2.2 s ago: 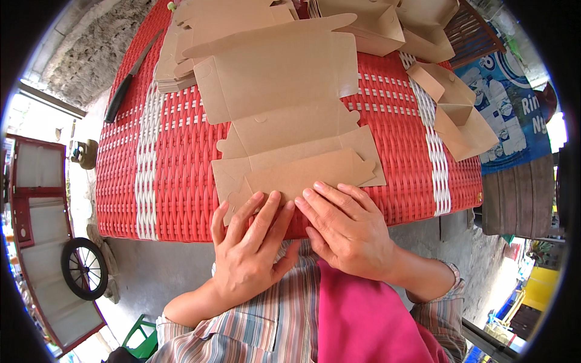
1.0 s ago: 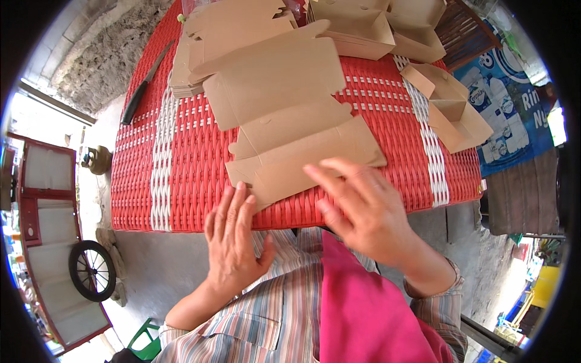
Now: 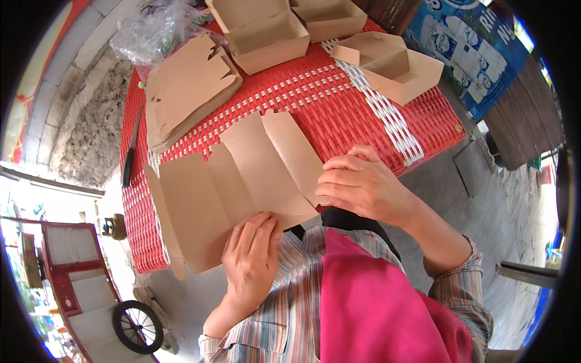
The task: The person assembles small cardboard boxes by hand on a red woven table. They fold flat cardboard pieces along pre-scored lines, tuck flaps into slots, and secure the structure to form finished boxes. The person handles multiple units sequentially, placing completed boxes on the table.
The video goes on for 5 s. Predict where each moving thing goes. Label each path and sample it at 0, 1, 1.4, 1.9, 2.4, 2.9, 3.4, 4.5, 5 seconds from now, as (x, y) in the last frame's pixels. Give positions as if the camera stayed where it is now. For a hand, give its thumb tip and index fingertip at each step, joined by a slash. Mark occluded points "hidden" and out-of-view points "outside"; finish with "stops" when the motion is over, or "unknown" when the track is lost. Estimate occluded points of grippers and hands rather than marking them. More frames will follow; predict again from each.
brown cardboard clamshell box blank: (234, 191) (230, 188) (232, 187) (231, 185) (240, 179) (245, 168) (241, 163) stops
left hand: (274, 229)/(273, 221) (285, 222)/(286, 197) (286, 236)/(284, 202) (267, 250)/(261, 219) (249, 251)/(239, 226) (251, 248)/(248, 231) (237, 212)/(232, 204) (276, 243)/(247, 214) (263, 242)/(244, 216)
right hand: (329, 202)/(326, 193) (318, 213)/(301, 190) (316, 219)/(303, 196) (326, 213)/(312, 196) (330, 212)/(316, 197) (289, 221)/(280, 211) (270, 198)/(263, 192) (276, 226)/(261, 204) (264, 221)/(244, 199)

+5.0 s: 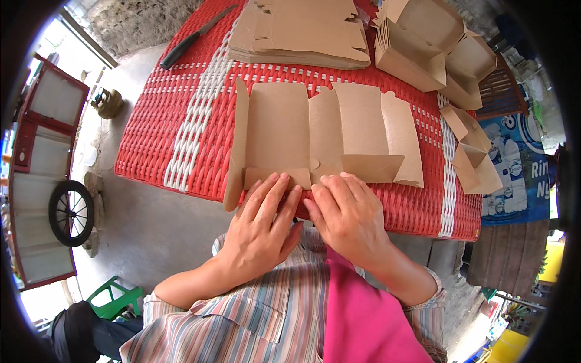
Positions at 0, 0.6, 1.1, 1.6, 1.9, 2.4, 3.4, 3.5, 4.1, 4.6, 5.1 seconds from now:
brown cardboard clamshell box blank: (325, 134) (327, 133) (327, 134) (326, 133) (328, 134) (326, 142) (325, 236) (345, 215) (300, 128) (313, 152) (314, 146)
left hand: (292, 223)/(298, 189) (225, 199)/(238, 181) (235, 184)/(233, 178) (234, 183)/(235, 170) (232, 204)/(238, 172) (196, 213)/(183, 190) (262, 234)/(259, 203) (270, 240)/(273, 219) (324, 183)/(342, 145) (334, 229)/(353, 208) (353, 199)/(358, 188)
right hand: (312, 205)/(310, 173) (279, 212)/(267, 185) (264, 218)/(260, 183) (266, 214)/(259, 181) (269, 213)/(256, 180) (278, 228)/(270, 211) (389, 323)/(388, 316) (409, 252)/(444, 214) (412, 210)/(413, 194) (381, 234)/(385, 223) (389, 205)/(395, 195)

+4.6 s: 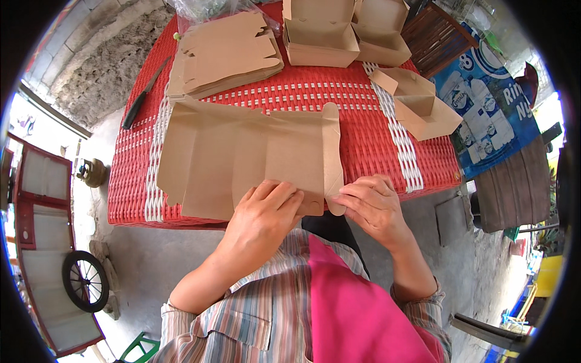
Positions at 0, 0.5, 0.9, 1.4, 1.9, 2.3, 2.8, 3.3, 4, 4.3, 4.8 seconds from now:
brown cardboard clamshell box blank: (250, 159) (249, 153) (249, 155) (251, 162) (251, 159) (269, 151) (268, 146) (266, 140) (267, 145) stops
left hand: (293, 219)/(301, 194) (298, 187)/(298, 175) (300, 184)/(300, 172) (299, 227)/(302, 197) (265, 230)/(270, 196) (229, 224)/(235, 203) (228, 190)/(229, 186) (237, 182)/(243, 176) (254, 228)/(247, 189) (234, 234)/(227, 199) (206, 206)/(202, 201)
right hand: (345, 211)/(340, 199) (341, 181)/(341, 170) (333, 212)/(321, 190) (331, 216)/(317, 196) (329, 214)/(318, 193) (316, 212)/(313, 182) (287, 213)/(280, 191) (281, 174)/(275, 166) (282, 217)/(269, 189) (271, 216)/(262, 188) (272, 218)/(260, 190)

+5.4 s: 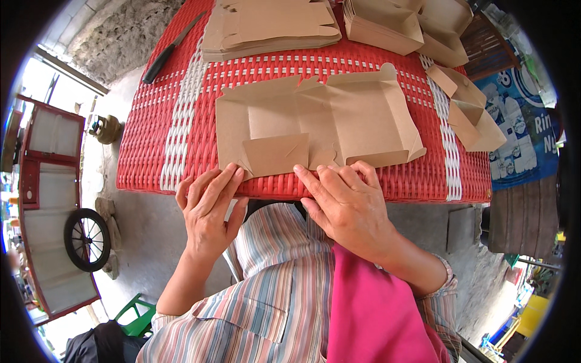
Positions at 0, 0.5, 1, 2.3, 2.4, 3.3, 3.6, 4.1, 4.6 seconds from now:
brown cardboard clamshell box blank: (315, 120) (314, 120) (311, 127) (266, 140) (276, 137) (330, 123) (351, 142) (367, 145) (364, 139)
left hand: (239, 197)/(238, 172) (210, 185)/(205, 161) (288, 167)/(281, 175) (291, 220)/(293, 228) (293, 221)/(295, 229) (306, 224)/(307, 198) (295, 219)/(299, 196) (299, 198)/(285, 152) (289, 191)/(275, 148)
right hand: (311, 202)/(301, 169) (319, 206)/(307, 183) (302, 229)/(297, 205) (328, 228)/(331, 226) (328, 226)/(333, 223) (323, 218)/(335, 188) (345, 211)/(359, 171) (349, 194)/(353, 190) (348, 188)/(354, 182)

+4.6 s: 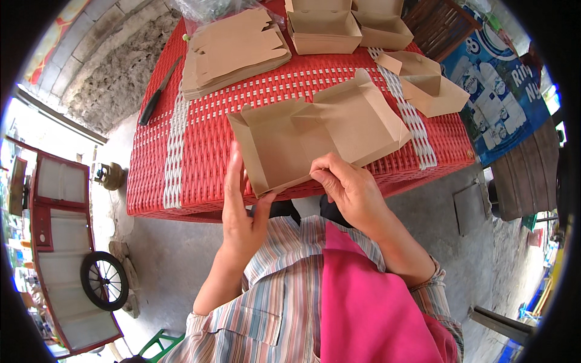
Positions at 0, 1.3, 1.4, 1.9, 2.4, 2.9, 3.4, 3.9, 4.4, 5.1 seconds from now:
brown cardboard clamshell box blank: (318, 132) (321, 130) (322, 129) (316, 137) (309, 133) (311, 124) (258, 143) (255, 144) (247, 146) (263, 102)
left hand: (267, 190)/(245, 154) (283, 199)/(278, 190) (282, 201)/(276, 193) (262, 196)/(262, 189) (290, 177)/(289, 171) (282, 181)/(286, 173) (282, 182)/(282, 176) (287, 182)/(286, 178) (292, 184)/(287, 176) (242, 171)/(239, 158)
right hand: (314, 176)/(319, 169) (299, 192)/(299, 187) (300, 192)/(298, 186) (332, 182)/(328, 157) (333, 182)/(329, 169) (321, 171)/(344, 160) (326, 172)/(335, 158) (314, 182)/(315, 177) (328, 178)/(314, 171) (361, 120)/(346, 92)

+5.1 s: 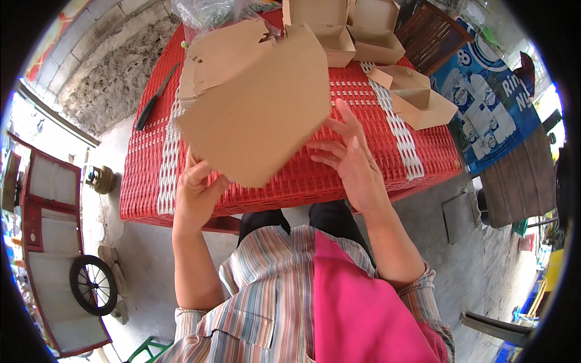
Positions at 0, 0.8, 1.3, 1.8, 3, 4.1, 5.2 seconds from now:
brown cardboard clamshell box blank: (259, 113) (227, 143) (229, 121) (257, 152) (263, 151) (260, 157) (266, 164)
left hand: (236, 180)/(233, 167) (149, 167)/(145, 145) (256, 174)/(258, 153) (267, 187)/(270, 177) (269, 183)/(271, 186) (277, 197)/(280, 193) (283, 199)/(285, 198)
right hand: (352, 134)/(338, 106) (319, 158)/(302, 141) (290, 157)/(289, 145) (303, 167)/(299, 156) (297, 188)/(309, 187) (309, 208)/(317, 168) (324, 192)/(316, 185)

